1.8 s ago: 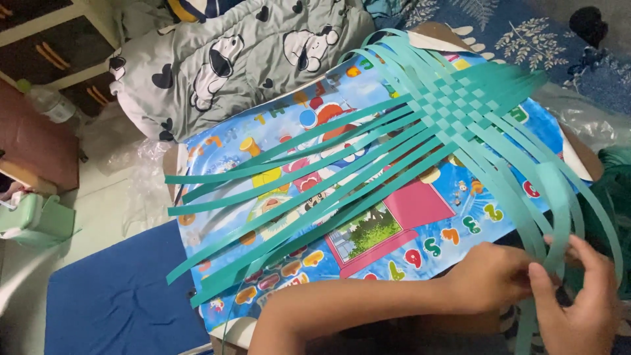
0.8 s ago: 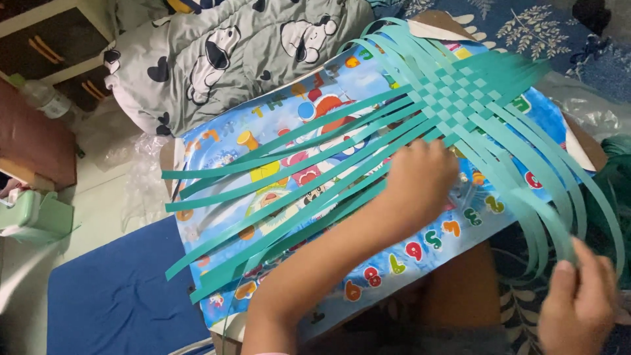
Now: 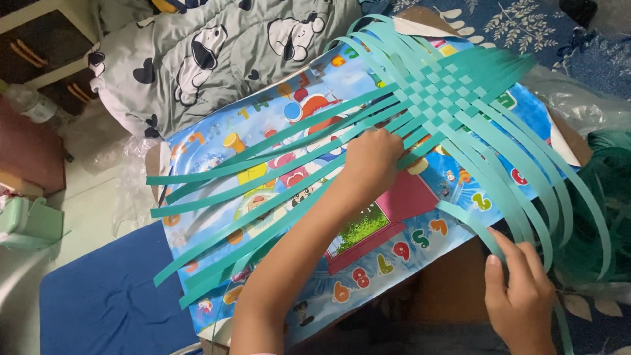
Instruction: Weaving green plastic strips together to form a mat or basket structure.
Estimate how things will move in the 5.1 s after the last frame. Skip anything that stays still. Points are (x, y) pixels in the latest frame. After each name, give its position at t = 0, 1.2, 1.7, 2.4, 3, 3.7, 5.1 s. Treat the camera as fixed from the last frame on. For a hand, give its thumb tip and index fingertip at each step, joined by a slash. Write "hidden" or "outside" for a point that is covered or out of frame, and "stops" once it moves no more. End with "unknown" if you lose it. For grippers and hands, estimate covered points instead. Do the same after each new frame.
light green plastic strip: (498, 251) (493, 256) (489, 259) (480, 259) (477, 250) (384, 185) (392, 224)
left hand: (384, 160)/(387, 158) (357, 154)/(352, 148) (350, 126)/(354, 118) (347, 123)/(350, 118) (332, 133)/(332, 135) (324, 118)/(340, 92) (327, 105)/(322, 110)
right hand: (494, 260)/(493, 234) (486, 260)/(487, 237) (480, 264)/(480, 238) (475, 266)/(475, 239) (471, 256)/(471, 229) (373, 190)/(369, 168) (311, 144)/(328, 127)

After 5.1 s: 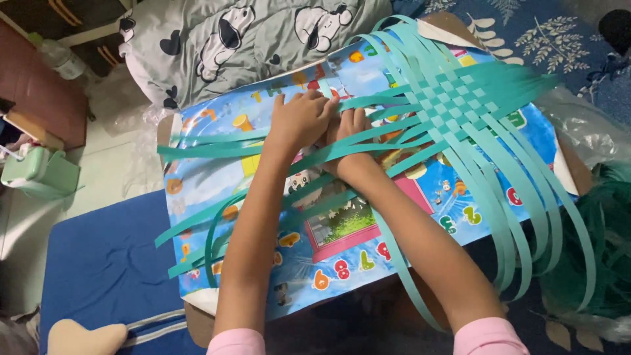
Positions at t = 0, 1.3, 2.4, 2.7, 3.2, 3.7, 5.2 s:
light green plastic strip: (383, 229) (389, 205) (419, 163) (429, 172) (429, 157) (431, 152) (423, 144)
left hand: (333, 101)/(330, 106) (357, 101)/(349, 102) (373, 103)/(378, 96) (384, 90)/(379, 88) (383, 87)/(378, 80) (391, 103)/(388, 74) (402, 81)/(380, 83)
right hand: (315, 138)/(334, 124) (390, 266)/(402, 233) (385, 188)/(413, 174) (386, 209)/(422, 185) (387, 188)/(429, 168) (386, 182)/(427, 163) (387, 178)/(430, 156)

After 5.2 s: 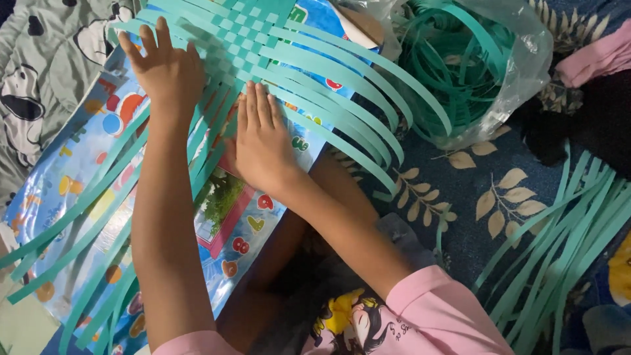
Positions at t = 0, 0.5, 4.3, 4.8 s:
light green plastic strip: (246, 87) (246, 90) (165, 134) (165, 134)
light green plastic strip: hidden hidden (333, 101) (226, 105)
left hand: (189, 41)/(172, 55) (193, 42)/(180, 46) (231, 118)/(229, 97) (243, 119)/(244, 102)

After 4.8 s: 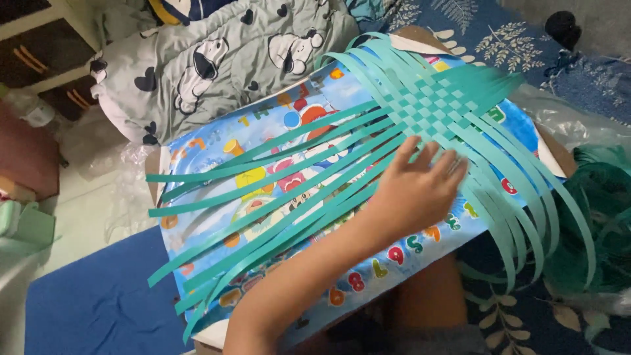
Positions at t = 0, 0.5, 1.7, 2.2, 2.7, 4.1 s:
light green plastic strip: (439, 158) (441, 163) (470, 209) hidden hidden (502, 253)
left hand: (447, 176)/(459, 164) (519, 237)/(562, 214) (294, 72)/(315, 54) (369, 100)/(391, 90) (499, 202)/(514, 202) (386, 183)/(386, 172)

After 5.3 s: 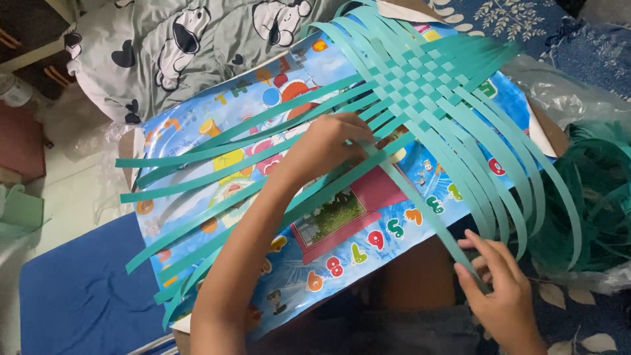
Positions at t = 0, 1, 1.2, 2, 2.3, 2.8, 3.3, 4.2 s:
light green plastic strip: (454, 247) (443, 245) (438, 243) (436, 246) (436, 245) (438, 236) (449, 234) (439, 224)
left hand: (362, 156)/(373, 144) (334, 137)/(353, 120) (323, 146)/(354, 123) (317, 148)/(328, 147) (322, 129)/(323, 121) (297, 141)/(322, 105) (309, 137)/(304, 130) (303, 121)/(310, 118)
right hand: (459, 272)/(469, 232) (451, 265)/(450, 231) (447, 262)/(446, 228) (441, 264)/(438, 231) (439, 266)/(438, 231) (454, 267)/(449, 236) (468, 266)/(462, 237) (457, 259)/(451, 230)

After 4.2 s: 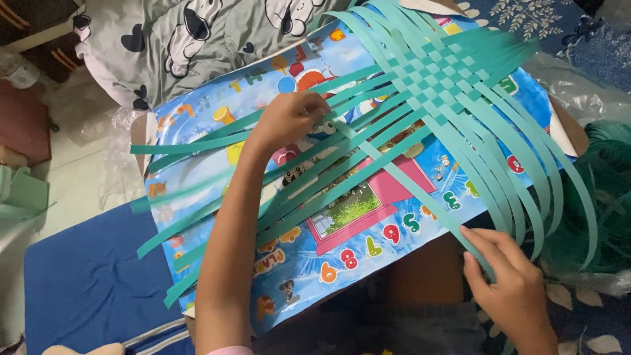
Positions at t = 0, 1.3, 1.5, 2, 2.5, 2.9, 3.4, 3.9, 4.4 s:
light green plastic strip: (454, 225) (443, 223) (443, 222) (450, 222) (417, 193) (408, 168) (435, 182) (418, 162) (414, 149)
left hand: (317, 115)/(324, 112) (313, 116)/(324, 107) (318, 113)/(320, 102) (305, 100)/(306, 86) (309, 107)/(309, 97) (329, 91)/(334, 78) (328, 50)/(324, 44) (349, 78)/(344, 78) (359, 72)/(355, 63)
right hand: (470, 261)/(466, 230) (460, 261)/(457, 233) (462, 261)/(458, 234) (463, 257)/(463, 231) (428, 222)/(424, 201) (405, 200)/(415, 176) (429, 233)/(435, 200) (408, 200)/(423, 169) (374, 186)/(401, 159)

